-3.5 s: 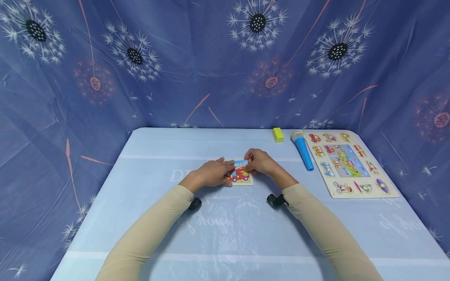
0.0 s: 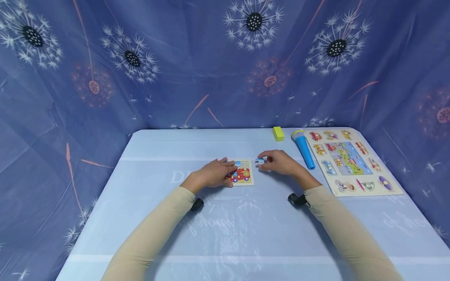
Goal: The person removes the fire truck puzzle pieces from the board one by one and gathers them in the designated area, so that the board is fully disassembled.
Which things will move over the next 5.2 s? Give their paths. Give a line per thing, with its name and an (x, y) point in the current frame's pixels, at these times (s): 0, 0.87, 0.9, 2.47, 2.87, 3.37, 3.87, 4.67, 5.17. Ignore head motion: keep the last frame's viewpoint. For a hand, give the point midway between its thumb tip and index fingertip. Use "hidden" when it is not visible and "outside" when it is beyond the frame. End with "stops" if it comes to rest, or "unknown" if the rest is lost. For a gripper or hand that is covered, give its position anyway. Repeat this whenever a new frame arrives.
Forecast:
blue sky corner puzzle piece: (260, 162) (293, 164) stops
right hand: (259, 164) (292, 166) (292, 166) (291, 165) (291, 165) (292, 164) (293, 162) (298, 156) (298, 156)

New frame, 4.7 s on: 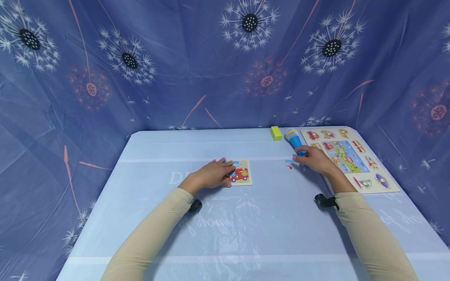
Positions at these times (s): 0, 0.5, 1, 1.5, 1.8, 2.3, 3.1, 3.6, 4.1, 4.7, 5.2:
red and yellow puzzle piece: (244, 173) (244, 173) (244, 173) (244, 173) (244, 173) (244, 173) (243, 172) (252, 169) (292, 172) stops
right hand: (295, 155) (295, 156) (294, 155) (268, 157) (247, 168) (246, 174) (246, 173) (256, 172) (295, 174) (295, 176) (292, 172)

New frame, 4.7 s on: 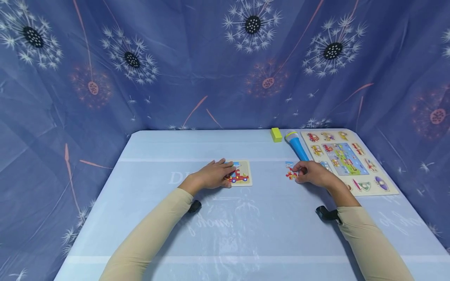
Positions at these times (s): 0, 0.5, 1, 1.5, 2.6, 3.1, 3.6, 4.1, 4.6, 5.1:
red wheel corner puzzle piece: (245, 180) (245, 180) (245, 180) (244, 179) (244, 179) (244, 178) (253, 179) (295, 185) stops
right hand: (296, 177) (292, 173) (250, 174) (243, 181) (243, 181) (244, 181) (254, 184) (294, 188) stops

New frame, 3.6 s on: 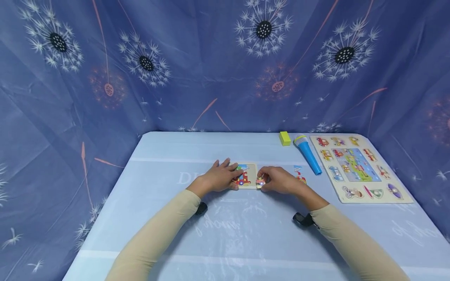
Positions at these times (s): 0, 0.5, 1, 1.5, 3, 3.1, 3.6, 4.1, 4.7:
red wheel corner puzzle piece: (261, 182) (303, 189) stops
right hand: (262, 186) (302, 192) (306, 193) (305, 193) (244, 168) stops

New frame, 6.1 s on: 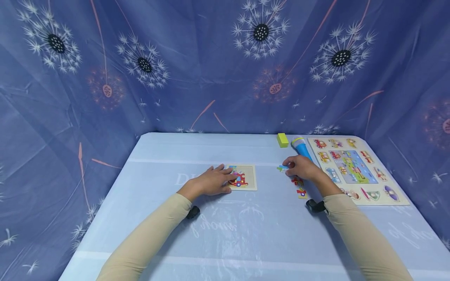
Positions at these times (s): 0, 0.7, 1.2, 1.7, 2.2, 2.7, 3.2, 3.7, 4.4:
red truck window puzzle piece: (239, 178) (239, 178) (239, 178) (237, 176) (237, 176) (237, 175) (238, 174) (256, 174) (287, 178)
left hand: (235, 185) (236, 184) (237, 181) (234, 180) stops
right hand: (286, 170) (281, 168) (248, 175) (239, 176) (239, 176) (239, 175) (239, 175) (257, 174) (287, 178)

